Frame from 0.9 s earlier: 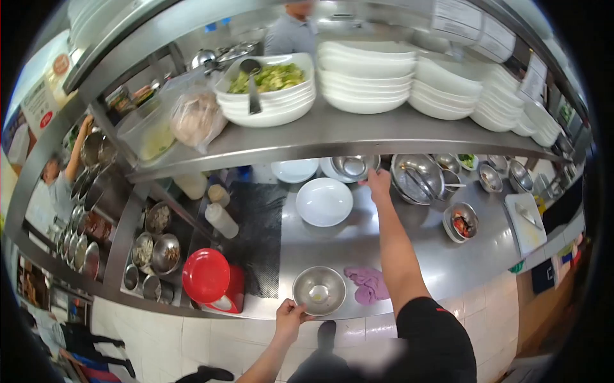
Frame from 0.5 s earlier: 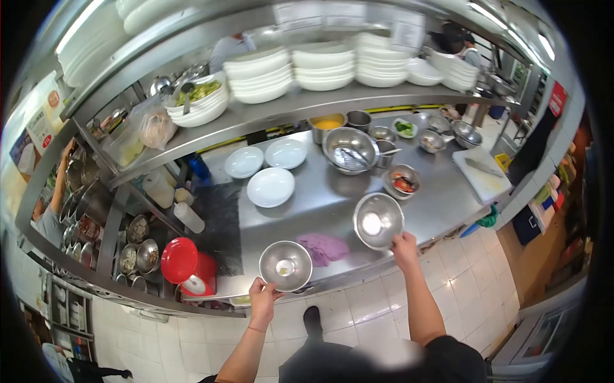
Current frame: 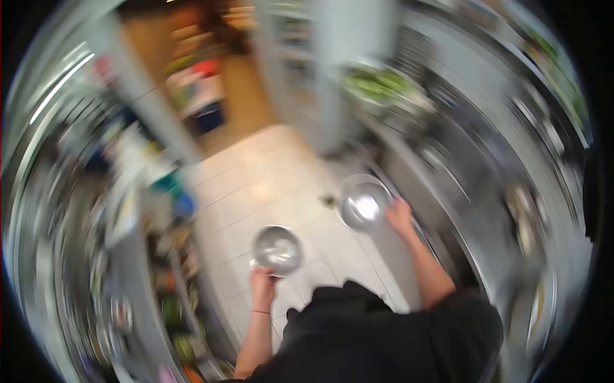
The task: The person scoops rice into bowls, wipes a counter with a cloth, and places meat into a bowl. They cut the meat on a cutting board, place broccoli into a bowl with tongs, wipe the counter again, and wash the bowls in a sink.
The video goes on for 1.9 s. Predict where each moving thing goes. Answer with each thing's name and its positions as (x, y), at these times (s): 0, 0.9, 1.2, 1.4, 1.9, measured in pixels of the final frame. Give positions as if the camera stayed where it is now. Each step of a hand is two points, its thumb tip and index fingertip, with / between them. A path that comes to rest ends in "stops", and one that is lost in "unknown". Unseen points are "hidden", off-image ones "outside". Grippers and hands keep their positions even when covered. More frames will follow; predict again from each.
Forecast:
steel mixing bowl with food residue: (277, 251) (432, 151) (440, 162) (447, 158) (427, 150)
empty steel mixing bowl: (365, 203) (439, 152) (446, 161) (443, 181) (451, 193)
left hand: (270, 267)/(267, 264) (430, 146)/(432, 140) (436, 156)/(437, 153) (442, 157)/(445, 148) (420, 150)/(424, 138)
right hand: (384, 208)/(386, 206) (488, 140)/(486, 142) (462, 161)/(461, 167) (447, 181)/(449, 184) (446, 193)/(444, 193)

